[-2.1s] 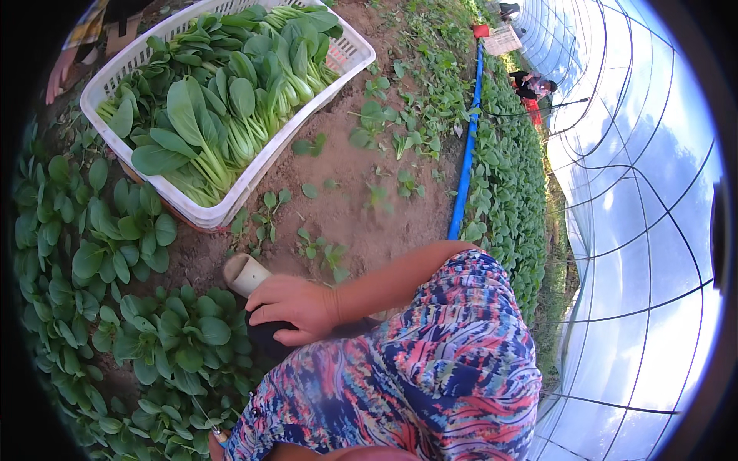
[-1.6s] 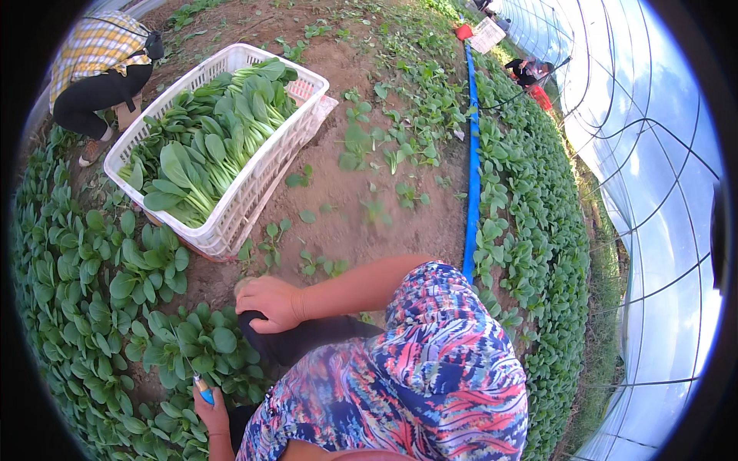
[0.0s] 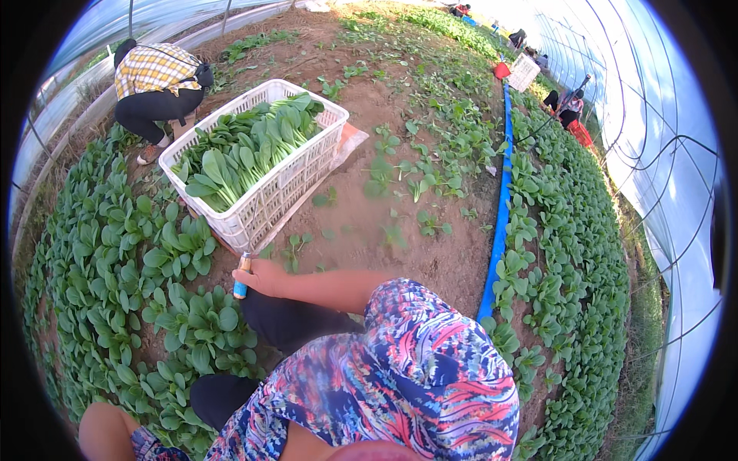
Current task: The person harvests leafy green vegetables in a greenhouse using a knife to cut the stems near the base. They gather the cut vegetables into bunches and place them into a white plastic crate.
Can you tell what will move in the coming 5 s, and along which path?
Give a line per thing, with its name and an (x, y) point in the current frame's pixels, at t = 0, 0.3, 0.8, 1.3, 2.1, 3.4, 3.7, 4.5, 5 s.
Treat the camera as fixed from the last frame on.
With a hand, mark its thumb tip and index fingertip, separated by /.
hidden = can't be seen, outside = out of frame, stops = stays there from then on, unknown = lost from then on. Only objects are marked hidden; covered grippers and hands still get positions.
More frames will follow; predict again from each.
knife with blue handle: (246, 263) (255, 258) (431, 184) (486, 171) (467, 194) (487, 196) (467, 184) (302, 257) (262, 286)
left hand: (164, 330)/(160, 310) (189, 308)/(193, 283) (214, 304)/(221, 272) (221, 300)/(229, 262) (228, 330)/(239, 286) (245, 349)/(261, 292) (255, 383)/(265, 325) unknown
right hand: (235, 274)/(245, 279) (245, 270)/(249, 274) (394, 176)/(388, 177) (476, 181)/(483, 178) (463, 200)/(464, 202) (473, 197)/(472, 198) (452, 188)/(452, 189) (306, 273)/(307, 264) (268, 292)/(267, 286)

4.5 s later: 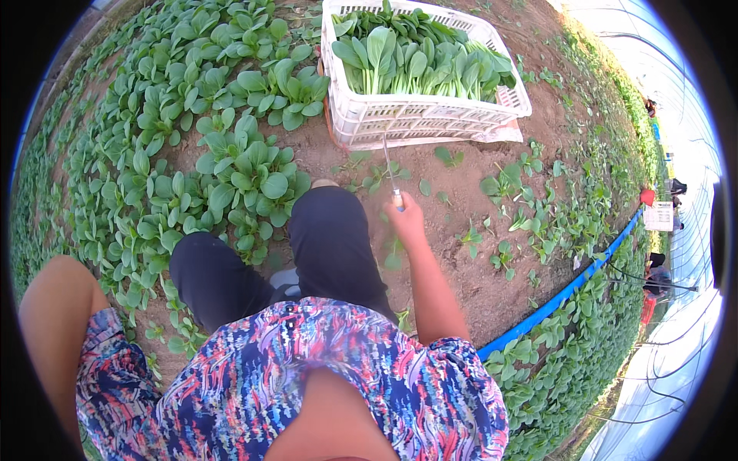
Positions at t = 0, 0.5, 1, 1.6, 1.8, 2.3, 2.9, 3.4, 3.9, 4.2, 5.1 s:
knife with blue handle: (394, 189) (333, 175) (320, 154) (317, 145) (317, 142) (316, 134) (313, 138) (318, 137) (317, 135) (318, 134) (313, 146)
right hand: (385, 206)/(393, 198) (333, 185)/(337, 178) (319, 161)/(324, 148) (318, 151)/(322, 142) (319, 150)/(322, 142) (320, 142)/(322, 137) (314, 143)/(318, 138) (322, 146)/(324, 140) (321, 145)/(323, 140) (322, 142)/(323, 137) (316, 153)/(318, 148)

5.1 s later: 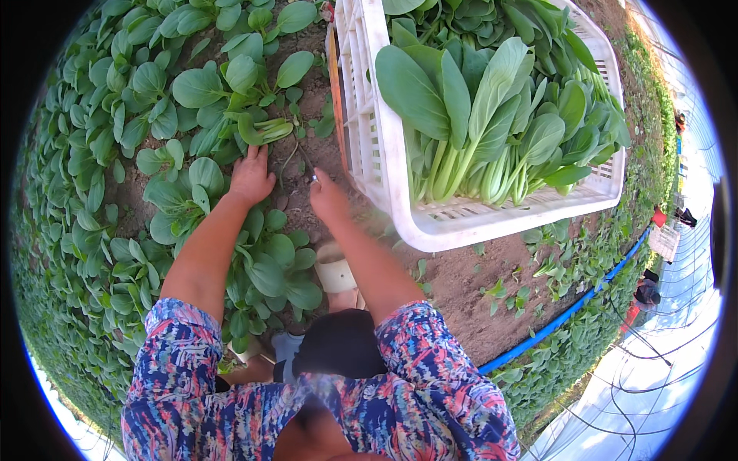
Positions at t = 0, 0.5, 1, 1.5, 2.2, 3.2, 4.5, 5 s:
knife with blue handle: (310, 168) (338, 155) (312, 138) (302, 144) (304, 144) (310, 128) (288, 117) (311, 104)
bunch of bok choy: (256, 129) (269, 203) (249, 189) (236, 155) (245, 150) (266, 221) (217, 124) (246, 196)
left hand: (269, 176)/(262, 145) (291, 249)/(292, 214) (285, 189)/(291, 162) (263, 168)/(263, 146) (269, 167)/(266, 145) (284, 202)/(284, 162) (242, 137)/(247, 111) (264, 179)/(262, 143)
right hand: (315, 183)/(317, 169) (315, 194)/(330, 176) (311, 174)/(317, 156) (310, 167)/(311, 148) (312, 164)/(314, 147) (294, 175)/(316, 136) (285, 139)/(294, 120) (291, 148)/(313, 111)

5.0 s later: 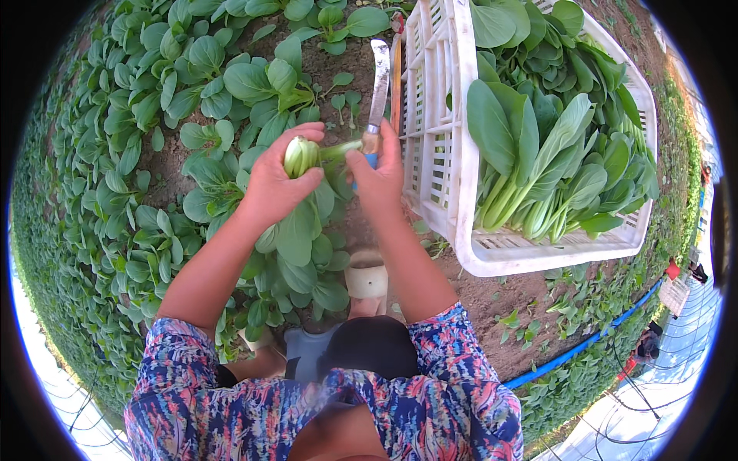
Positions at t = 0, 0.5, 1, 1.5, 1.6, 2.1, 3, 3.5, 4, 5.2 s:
knife with blue handle: (376, 112) (325, 119) (328, 121) (328, 119) (328, 121) (328, 122) (393, 87) (340, 115) (318, 123) (303, 124)
bunch of bok choy: (297, 190) (260, 131) (264, 133) (265, 137) (265, 137) (269, 143) (289, 212) (284, 167) (271, 149) (253, 145)
left hand: (319, 176)/(323, 141) (276, 129)/(278, 114) (278, 146)/(278, 120) (280, 151)/(280, 121) (280, 153)/(280, 122) (282, 156)/(282, 126) (296, 214)/(313, 168) (299, 153)/(305, 122) (276, 139)/(279, 124) (258, 136)/(259, 123)
right hand: (349, 151)/(376, 118) (329, 141)/(333, 127) (330, 136)/(335, 121) (331, 134)/(335, 118) (330, 135)/(334, 120) (331, 139)/(335, 123) (357, 132)/(389, 98) (332, 141)/(340, 123) (322, 142)/(324, 125) (304, 140)/(309, 125)

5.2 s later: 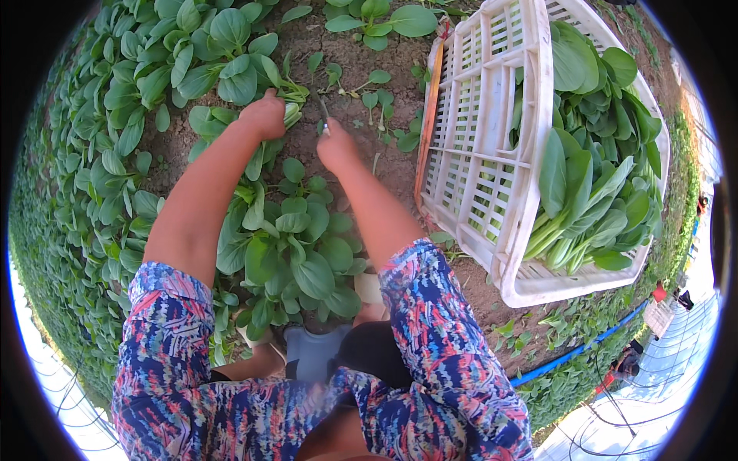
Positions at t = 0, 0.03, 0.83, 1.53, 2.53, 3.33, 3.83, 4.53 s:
knife with blue handle: (324, 116) (325, 116) (428, 116) (346, 210) (401, 229) (337, 232) (337, 238) (343, 224)
bunch of bok choy: (268, 133) (268, 132) (308, 226) (225, 345) (172, 329) (279, 277) (276, 276) (287, 291)
left hand: (275, 124)/(276, 110) (275, 125)/(276, 111) (309, 248)/(332, 189) (238, 364)/(237, 252) (162, 318)/(166, 254) (286, 276)/(288, 250) (282, 275)/(287, 244) (297, 299)/(304, 258)
right hand: (324, 133)/(330, 118) (324, 133)/(329, 118) (373, 181)/(405, 143) (367, 278)/(379, 230) (397, 265)/(398, 247) (354, 249)/(349, 235) (357, 252)/(351, 239) (353, 247)/(355, 229)

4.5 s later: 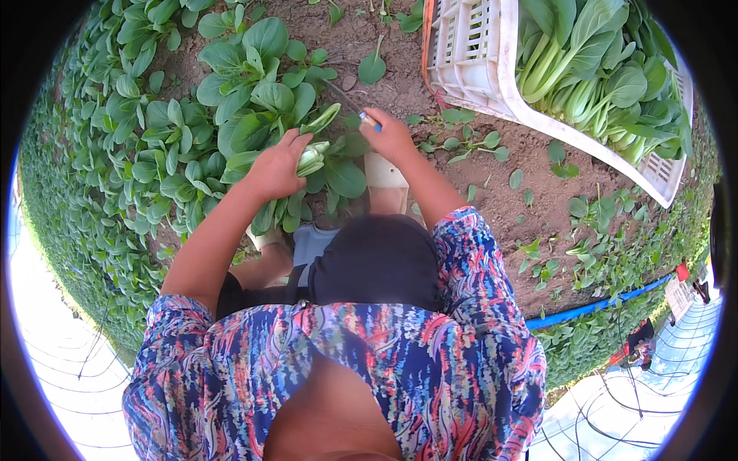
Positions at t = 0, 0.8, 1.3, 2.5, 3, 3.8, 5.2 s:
knife with blue handle: (352, 106) (370, 122) (390, 141) (351, 147) (352, 143) (382, 70) (330, 127)
bunch of bok choy: (291, 171) (329, 202) (339, 205) (290, 203) (293, 207) (293, 206) (277, 163)
left hand: (301, 180)/(309, 136) (344, 196)/(348, 156) (352, 211)/(357, 165) (297, 204)/(301, 170) (301, 215)/(308, 176) (296, 230)/(316, 172) (281, 155)/(284, 130)
right hand: (362, 128)/(364, 112) (369, 173)/(368, 145) (406, 164)/(406, 147) (365, 155)/(358, 147) (366, 162)/(362, 148) (385, 96)/(401, 76) (346, 148)/(341, 127)

